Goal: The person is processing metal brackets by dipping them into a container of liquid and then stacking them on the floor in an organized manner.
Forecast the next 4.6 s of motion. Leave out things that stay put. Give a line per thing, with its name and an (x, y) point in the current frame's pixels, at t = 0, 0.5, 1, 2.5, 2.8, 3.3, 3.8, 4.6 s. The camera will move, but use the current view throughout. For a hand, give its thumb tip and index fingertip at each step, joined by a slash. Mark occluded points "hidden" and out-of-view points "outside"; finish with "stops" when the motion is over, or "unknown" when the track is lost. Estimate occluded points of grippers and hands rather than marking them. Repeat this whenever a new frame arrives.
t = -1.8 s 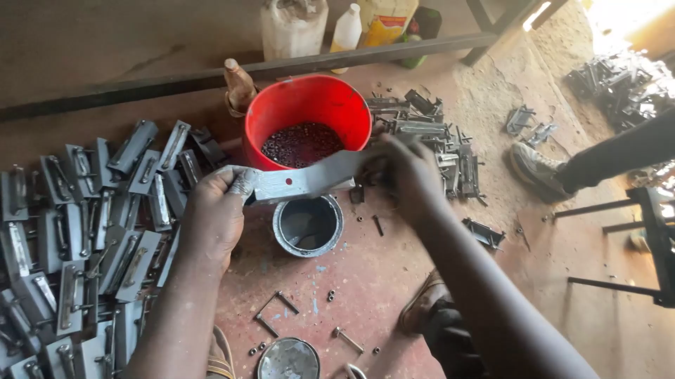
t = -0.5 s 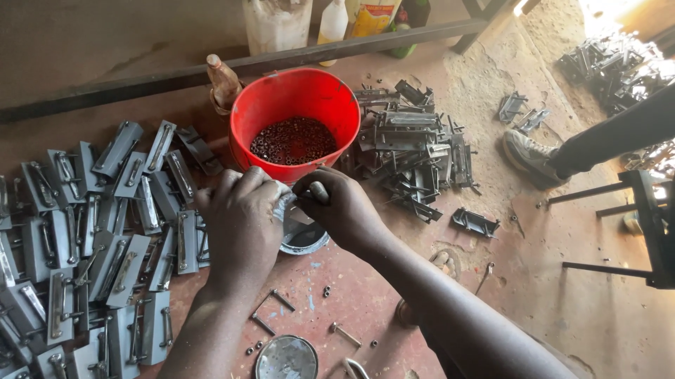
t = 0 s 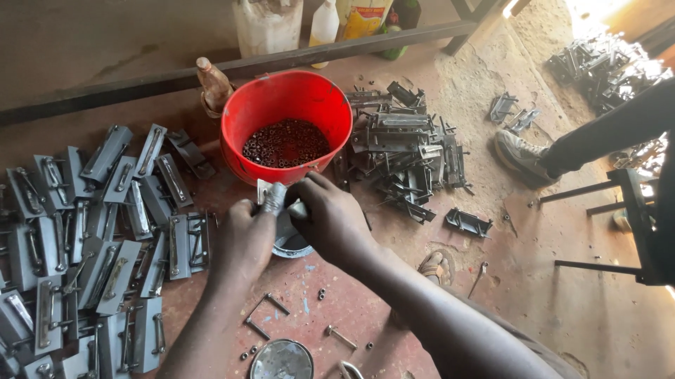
grey metal angle bracket: (270, 195) (274, 189) (279, 176) (260, 178) (264, 182) (264, 177) (270, 182) (260, 165)
grey paintbrush: (298, 210) (329, 174) (319, 168) (319, 171) (291, 192) (317, 156) (296, 157) (345, 139)
left hand: (281, 206)/(276, 226) (248, 210)/(258, 212) (236, 197)/(249, 201) (224, 189)/(235, 199) (236, 205)/(244, 209) (233, 199)/(247, 209) (248, 183)/(244, 180) (233, 186)/(233, 204)
right hand: (287, 209)/(287, 199) (308, 173)/(311, 179) (328, 153)/(331, 162) (302, 187)/(295, 168) (290, 201)/(282, 191) (321, 159)/(317, 157) (304, 154)/(298, 155) (349, 134)/(347, 127)

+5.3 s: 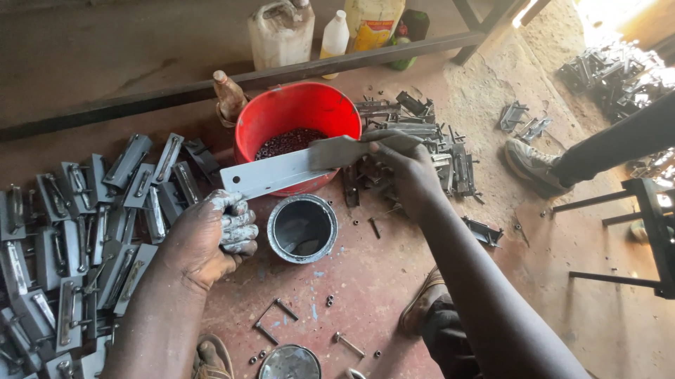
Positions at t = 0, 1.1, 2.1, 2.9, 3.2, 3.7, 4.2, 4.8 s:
grey metal angle bracket: (274, 173) (272, 170) (289, 170) (289, 174) (284, 171) (288, 181) (283, 200) (317, 244)
grey paintbrush: (361, 148) (385, 135) (392, 144) (358, 149) (381, 158) (296, 211) (309, 204) (307, 209)
left hand: (248, 195)/(246, 210) (243, 195)/(240, 211) (254, 191)/(261, 204) (260, 190)/(269, 199) (249, 192)/(252, 191) (279, 204)/(292, 217) (299, 218)/(307, 228) (298, 236)/(292, 228)
right hand: (366, 146)/(363, 152) (395, 131)/(390, 125) (408, 130)/(399, 144) (365, 137)/(362, 146) (382, 147)/(383, 152) (284, 219)/(286, 203) (300, 209)/(307, 204) (307, 222)/(310, 221)

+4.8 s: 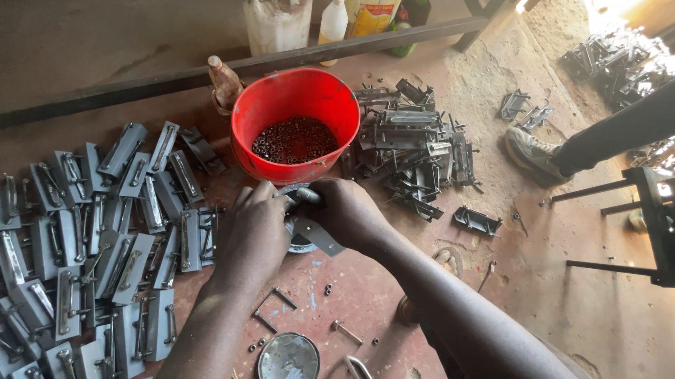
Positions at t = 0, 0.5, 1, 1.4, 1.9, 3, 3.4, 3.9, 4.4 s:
grey metal angle bracket: (313, 232) (295, 218) (264, 198) (256, 187) (265, 178) (283, 163) (283, 176) (269, 184) (278, 186)
grey paintbrush: (304, 196) (338, 158) (312, 174) (357, 154) (340, 147) (399, 113) (417, 193) (379, 234) (301, 287)
left hand: (294, 223)/(288, 216) (273, 213)/(278, 210) (233, 207)/(238, 194) (211, 200)/(206, 186) (225, 200)/(225, 199) (233, 194)/(229, 188) (242, 206)/(236, 193) (233, 210)/(229, 192) (240, 206)/(243, 195)
right hand: (303, 209)/(306, 208) (322, 171)/(314, 175) (317, 161)/(318, 172) (354, 149)/(354, 153) (336, 152)/(336, 154) (405, 114)/(401, 109) (413, 164)/(407, 166) (370, 209)/(371, 217) (270, 289)/(268, 286)

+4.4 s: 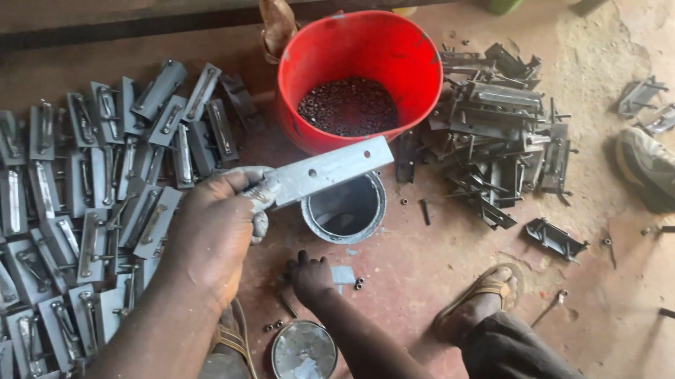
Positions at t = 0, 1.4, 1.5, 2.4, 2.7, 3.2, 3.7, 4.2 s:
grey metal angle bracket: (327, 172) (345, 193) (350, 196) (345, 202) (358, 223) (364, 256) (364, 258) (390, 191)
grey paintbrush: (329, 276) (531, 243) (525, 250) (449, 216) (434, 212) (437, 227) (401, 252) (415, 292)
square metal U-bolt: (287, 286) (486, 191) (484, 199) (397, 250) (396, 269) (392, 303) (350, 324) (388, 253)
left hand: (273, 191)/(280, 176) (290, 185)/(301, 171) (297, 184)/(309, 172) (307, 181)/(317, 179) (323, 198)/(335, 194) (339, 222)/(351, 219) (353, 222)/(367, 220) (377, 210)/(366, 239)
right hand: (296, 272)/(295, 268) (480, 190)/(473, 169) (470, 190)/(464, 179) (409, 236)/(421, 233) (412, 229)/(424, 205) (416, 235)/(413, 218) (383, 276)/(393, 281) (384, 234)/(380, 230)

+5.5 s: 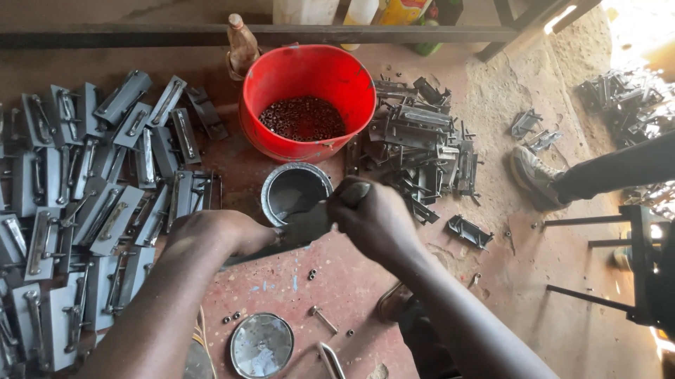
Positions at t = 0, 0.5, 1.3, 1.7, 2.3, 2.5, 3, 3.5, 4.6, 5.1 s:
grey metal angle bracket: (264, 248) (279, 240) (273, 131) (264, 118) (262, 114) (250, 112) (279, 153) (278, 173) (288, 154) (290, 150)
grey paintbrush: (325, 214) (332, 201) (381, 157) (372, 156) (372, 159) (372, 176) (467, 155) (421, 212) (386, 238) (397, 205)
square metal U-bolt: hidden hidden (276, 121) (273, 105) (271, 101) (258, 97) (259, 150) (259, 192) (268, 177) (269, 171)
square metal U-bolt: hidden hidden hidden hidden hidden hidden hidden hidden (378, 182) (376, 159)
left hand: (288, 233)/(246, 244) (294, 236)/(225, 234) (292, 166)/(236, 112) (284, 158)/(226, 100) (280, 159)/(221, 91) (276, 148)/(221, 107) (280, 137)/(284, 175) (276, 158)/(279, 200) (282, 120)/(300, 167) (282, 121)/(299, 167)
right hand: (329, 212)/(333, 211) (339, 189)/(339, 207) (394, 141)/(398, 157) (383, 141)/(392, 156) (384, 148)/(392, 160) (384, 162)/(389, 166) (455, 151)/(449, 148) (393, 211)/(384, 214) (377, 187)/(375, 184) (372, 162)/(364, 161)

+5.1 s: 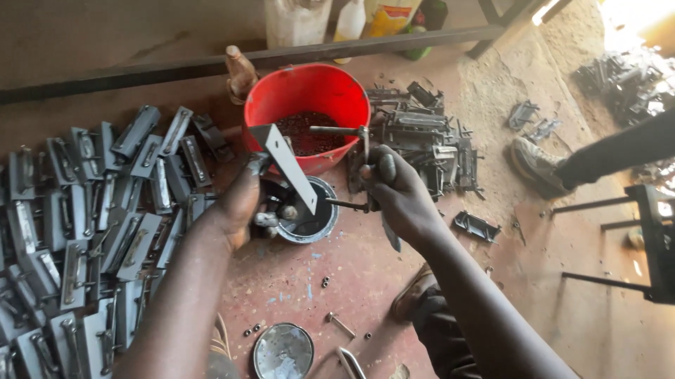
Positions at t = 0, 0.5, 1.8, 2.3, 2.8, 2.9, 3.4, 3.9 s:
grey metal angle bracket: (287, 166) (291, 178) (288, 177) (302, 184) (312, 196) (313, 194) (317, 195) (327, 225)
grey paintbrush: (389, 205) (367, 186) (347, 203) (366, 217) (359, 225) (361, 224) (346, 192) (331, 202)
square metal U-bolt: (365, 166) (345, 177) (321, 193) (324, 190) (318, 198) (318, 197) (335, 187) hidden
left hand: (277, 141)/(297, 180) (291, 135)/(323, 181) (278, 154)/(294, 177) (302, 161)/(322, 193) (317, 171)/(334, 195) (306, 177)/(327, 210) (270, 172)/(273, 181) (314, 238)/(302, 199)
right hand: (361, 169)/(354, 169) (342, 181)/(337, 181) (323, 203)/(322, 202) (316, 195)/(336, 165) (299, 206)/(317, 175) (296, 214)/(317, 178) (323, 211)/(336, 178) (329, 250)/(325, 206)

